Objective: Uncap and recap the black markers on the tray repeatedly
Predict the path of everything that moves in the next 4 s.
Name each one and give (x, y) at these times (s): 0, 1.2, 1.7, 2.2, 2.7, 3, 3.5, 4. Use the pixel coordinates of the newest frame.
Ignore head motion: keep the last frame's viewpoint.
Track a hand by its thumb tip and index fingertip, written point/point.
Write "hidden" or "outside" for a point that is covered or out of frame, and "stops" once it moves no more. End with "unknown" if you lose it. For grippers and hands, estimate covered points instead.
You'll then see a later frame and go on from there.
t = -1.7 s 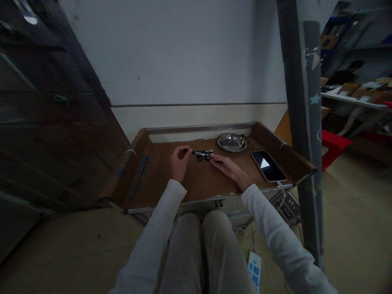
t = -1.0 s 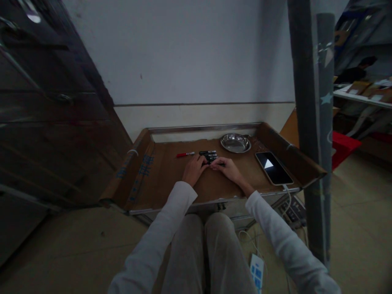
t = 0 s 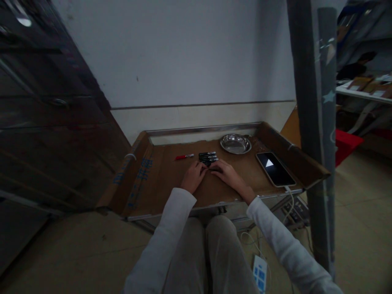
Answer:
red marker: (184, 157) (184, 157) (185, 156) (200, 158) (202, 159) (197, 154) (212, 171) (210, 168)
left hand: (205, 170)/(207, 169) (200, 165)/(201, 162) (180, 159)/(180, 157) (195, 162)/(194, 160) (203, 152)/(200, 145) (192, 147)/(191, 145) (208, 170)/(204, 171) (207, 167)/(206, 165)
right hand: (213, 172)/(210, 169) (217, 165)/(216, 166) (208, 170)/(203, 168) (217, 153)/(211, 157) (209, 162)/(206, 160) (209, 161)/(206, 158) (216, 164)/(215, 162) (215, 171)/(213, 169)

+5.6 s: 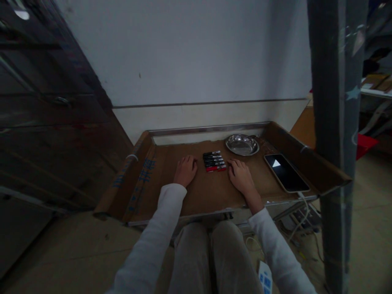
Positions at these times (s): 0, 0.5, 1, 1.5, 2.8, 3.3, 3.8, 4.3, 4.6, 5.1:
red marker: (216, 169) (216, 169) (216, 168) (216, 168) (212, 168) (213, 167) (213, 164) (212, 162) (210, 161) (186, 155)
left hand: (195, 163)/(197, 161) (194, 164)/(197, 161) (204, 171)/(209, 171) (209, 174)/(211, 173) (209, 164)/(210, 162) (215, 171)/(213, 165) (210, 168)/(211, 166) (209, 165)/(209, 163) (209, 166)/(210, 163) (192, 159)/(193, 155)
right hand: (231, 167)/(228, 161) (231, 168)/(228, 163) (229, 169)/(223, 168) (226, 171)/(223, 169) (219, 163)/(216, 162) (221, 162)/(218, 159) (226, 160)/(223, 158) (223, 162)/(220, 159) (222, 163)/(217, 158) (224, 166)/(216, 162)

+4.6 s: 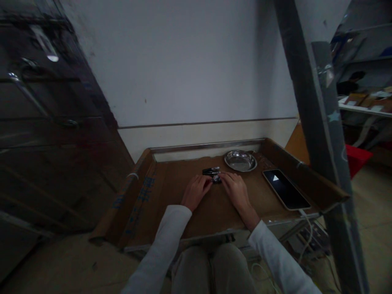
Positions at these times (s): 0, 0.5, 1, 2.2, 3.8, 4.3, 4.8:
red marker: (211, 179) (187, 173) (185, 178) stops
black marker: (215, 183) (215, 183) (213, 183) (213, 182) (189, 180) (184, 182) (184, 182)
left hand: (210, 183)/(210, 180) (193, 176)/(194, 172) (205, 184)/(208, 182) (214, 187)/(216, 179) (189, 182)/(190, 180) (202, 183)/(205, 181) (210, 185)/(211, 184)
right hand: (222, 180)/(217, 175) (225, 183)/(217, 179) (225, 184)/(221, 182) (224, 181)/(221, 178) (226, 184)/(219, 181) (224, 184)/(222, 182) (221, 184)/(221, 183)

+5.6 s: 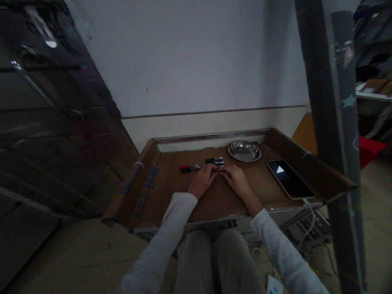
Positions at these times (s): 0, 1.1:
black marker: (217, 169) (202, 164)
left hand: (215, 174)/(216, 169) (206, 168)/(207, 163)
right hand: (222, 173)/(219, 171) (218, 177)/(216, 158)

